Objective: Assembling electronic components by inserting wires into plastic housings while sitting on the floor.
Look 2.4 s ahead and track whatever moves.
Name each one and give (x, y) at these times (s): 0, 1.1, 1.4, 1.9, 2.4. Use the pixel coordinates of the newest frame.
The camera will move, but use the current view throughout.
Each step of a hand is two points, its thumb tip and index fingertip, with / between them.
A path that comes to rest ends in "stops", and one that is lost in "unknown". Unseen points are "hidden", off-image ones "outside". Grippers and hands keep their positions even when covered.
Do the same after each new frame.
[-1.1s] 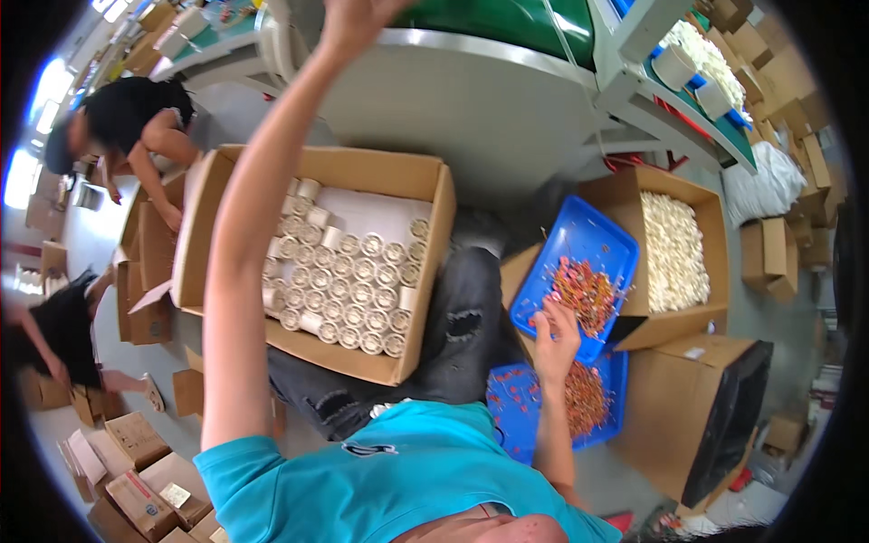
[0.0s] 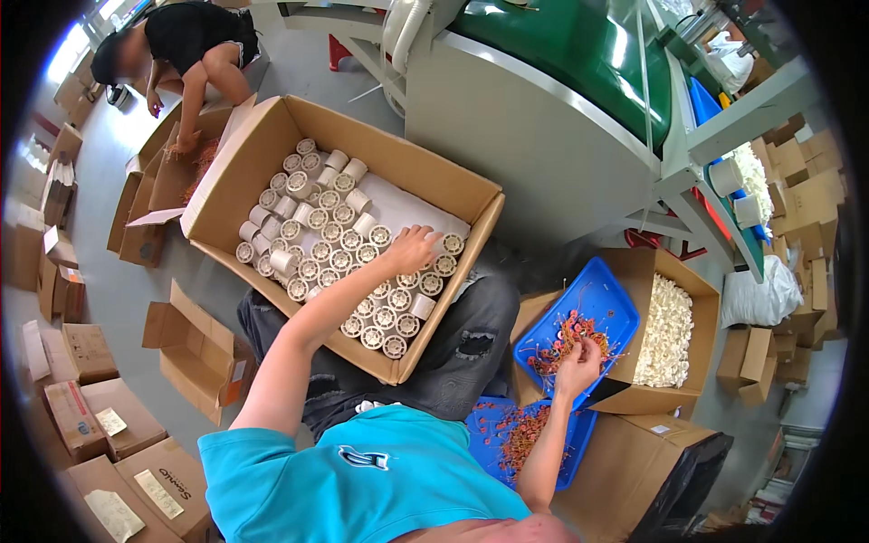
white cylindrical plastic housing: (426, 239) (429, 318) (449, 372) (433, 352) (434, 324)
small red component with orange wires: (580, 343) (495, 318) (484, 332) (479, 345) (481, 356)
left hand: (436, 258)/(442, 235) (442, 353)/(453, 306) (444, 381)/(465, 358) (429, 363)/(447, 341) (454, 331)/(446, 307)
right hand: (574, 346)/(580, 338) (505, 326)/(507, 311) (498, 334)/(495, 322) (494, 347)/(486, 344) (489, 365)/(496, 348)

